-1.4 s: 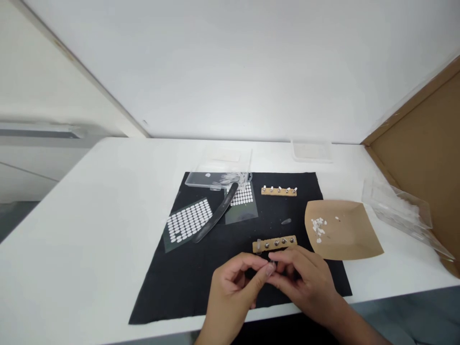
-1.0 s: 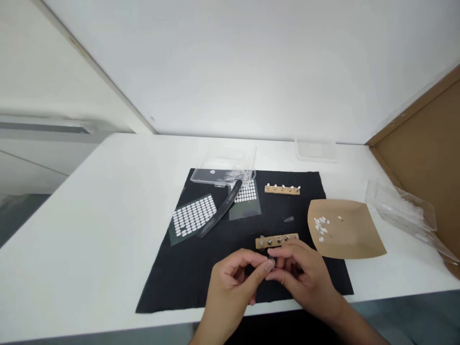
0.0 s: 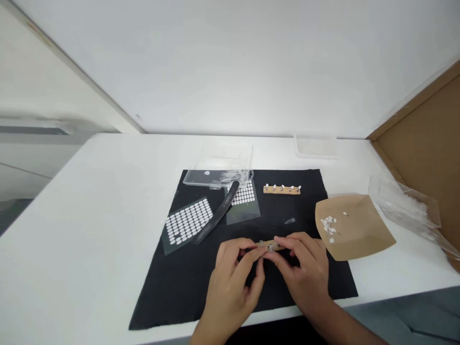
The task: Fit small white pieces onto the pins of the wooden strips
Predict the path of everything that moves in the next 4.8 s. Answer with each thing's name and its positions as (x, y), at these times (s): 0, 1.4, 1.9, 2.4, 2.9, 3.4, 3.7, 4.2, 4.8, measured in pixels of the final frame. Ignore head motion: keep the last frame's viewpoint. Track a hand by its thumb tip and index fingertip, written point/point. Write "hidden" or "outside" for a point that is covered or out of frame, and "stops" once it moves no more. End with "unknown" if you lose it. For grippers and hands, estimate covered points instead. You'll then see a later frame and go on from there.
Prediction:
left hand: (257, 260)/(265, 249) (259, 254)/(269, 248) (258, 254)/(272, 248) (260, 256)/(273, 249) (267, 254)/(271, 246) (269, 253)/(271, 251) (270, 254)/(270, 253) (270, 266)/(278, 244) (273, 258)/(280, 245)
right hand: (268, 249)/(275, 241) (267, 249)/(276, 240) (270, 249)/(274, 240) (272, 250)/(277, 234) (290, 256)/(286, 247) (289, 253)/(282, 242) (290, 251)/(283, 245) (291, 249)/(284, 251) (289, 247)/(282, 250)

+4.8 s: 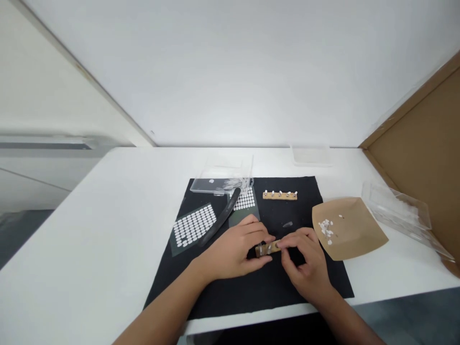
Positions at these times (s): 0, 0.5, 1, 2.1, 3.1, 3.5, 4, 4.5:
black curved nail file: (224, 218) (224, 218) (224, 218) hidden (230, 211) stops
left hand: (271, 257)/(278, 245) (274, 256)/(273, 246) (274, 247)/(283, 245) (256, 218)/(255, 215) (236, 211)/(231, 210) stops
right hand: (286, 247)/(280, 249) (286, 248)/(279, 250) (287, 248)/(281, 250) (294, 227)/(289, 222) (293, 226)/(286, 223) (294, 226)/(286, 224) (294, 226)/(284, 223) (298, 226)/(278, 230)

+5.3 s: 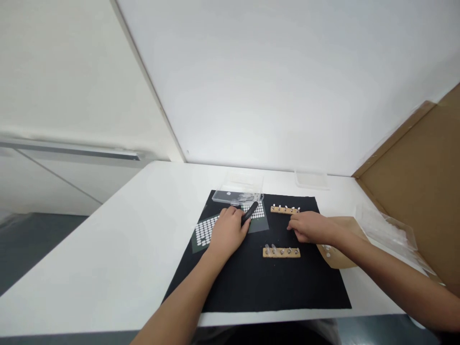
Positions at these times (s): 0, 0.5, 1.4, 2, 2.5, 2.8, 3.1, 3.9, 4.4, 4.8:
black curved nail file: (246, 217) (248, 211) (342, 246) (343, 239) (342, 237) (340, 236) (340, 236) (336, 232) stops
clear nail tip: hidden (294, 224) (348, 238) (346, 234) (344, 233) (343, 229) (342, 233) (335, 237) (335, 237) (340, 232)
left hand: (247, 219)/(244, 218) (252, 212)/(250, 211) (344, 250)/(344, 264) (338, 244)/(340, 255) (341, 243)/(344, 256) (337, 245)/(342, 253) (334, 245)/(340, 252) (330, 241)/(335, 244) (330, 241)/(338, 245) (331, 243)/(338, 240)
right hand: (299, 231)/(291, 232) (305, 225)/(302, 230) (354, 240)/(351, 248) (351, 236)/(349, 244) (349, 234)/(346, 240) (347, 231)/(345, 239) (346, 234)/(346, 243) (340, 234)/(340, 245) (341, 234)/(341, 246) (344, 232)/(344, 244)

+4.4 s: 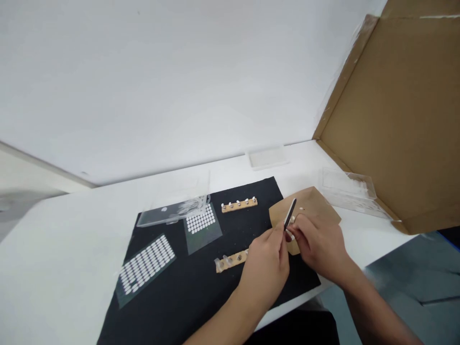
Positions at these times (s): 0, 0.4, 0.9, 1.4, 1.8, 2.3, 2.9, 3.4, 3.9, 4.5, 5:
black curved nail file: (287, 221) (289, 220) (285, 223) (285, 220) (286, 219) (289, 221) (197, 227) (174, 254) (169, 259) stops
clear nail tip: (289, 225) (293, 218) (288, 225) (286, 224) (290, 215) (296, 214) (289, 243) (252, 269) (243, 289) (241, 287) (239, 261)
left hand: (283, 234)/(293, 234) (284, 235)/(293, 228) (282, 235)/(293, 228) (281, 236)/(291, 230) (281, 236)/(292, 227) (283, 236)/(293, 235) (200, 239)/(202, 225) (181, 256)/(181, 243) (241, 294)/(245, 285) (239, 285)/(232, 276) (203, 287)/(211, 277)
right hand: (294, 220)/(298, 232) (296, 219)/(300, 230) (293, 220)/(297, 231) (290, 222)/(295, 234) (295, 216)/(297, 227) (298, 213)/(302, 224) (290, 245)/(298, 252) (258, 269)/(263, 285) (246, 304)/(250, 308) (232, 300)/(235, 286) (231, 270)/(241, 253)

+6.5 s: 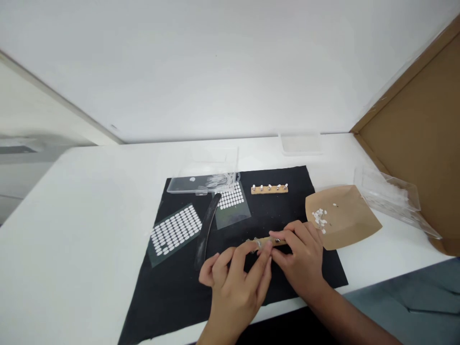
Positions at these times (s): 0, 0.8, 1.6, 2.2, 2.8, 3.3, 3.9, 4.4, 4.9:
black curved nail file: (206, 229) (206, 229) (208, 220) (193, 190) (164, 176) (111, 178) (118, 177) (116, 178) (232, 198)
left hand: (262, 257)/(270, 243) (217, 264)/(230, 240) (206, 227)/(197, 232) (190, 208)/(189, 191) (165, 193)/(158, 180) (121, 190)/(112, 177) (127, 190)/(117, 177) (126, 189)/(118, 177) (233, 211)/(240, 199)
right hand: (274, 236)/(273, 237) (265, 248)/(274, 234) (279, 256)/(279, 268) (283, 273)/(272, 282) (232, 174)/(230, 176) (198, 190)/(189, 189) (202, 190)/(192, 192) (200, 184)/(193, 183) (282, 210)/(276, 216)

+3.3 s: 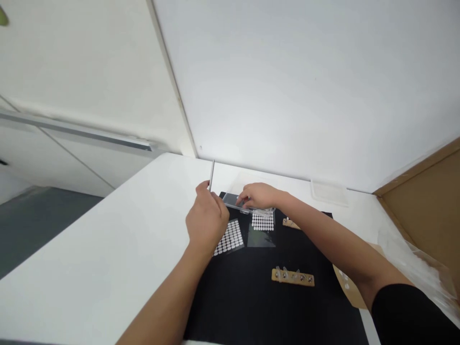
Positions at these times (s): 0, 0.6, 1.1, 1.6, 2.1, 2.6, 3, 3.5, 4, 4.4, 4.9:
black curved nail file: (211, 184) (213, 184) (212, 185) (290, 222) (372, 280) (373, 281) (374, 282) (370, 275) (369, 272) (371, 272) (333, 274)
brown paper tray: (352, 283) (352, 283) (352, 283) (352, 283) (352, 283) (352, 283) (352, 283) (352, 283) (352, 283) (352, 283) (328, 263)
clear nail tip: hidden hidden hidden (327, 237) (391, 287) (370, 277) (370, 280) (370, 276) (366, 272) (373, 289) (396, 294)
left hand: (214, 194)/(207, 183) (215, 195)/(209, 184) (215, 194)/(209, 184) (291, 231)/(291, 224) (381, 292)/(371, 289) unknown
right hand: (245, 207)/(239, 205) (247, 208)/(239, 208) (247, 203)/(242, 201) (333, 240)/(326, 244) (398, 286)/(394, 291) (375, 279)/(368, 280) (376, 280)/(371, 286) (377, 280)/(372, 288) (372, 277)/(367, 284) (380, 292)/(377, 298) (399, 297)/(395, 295)

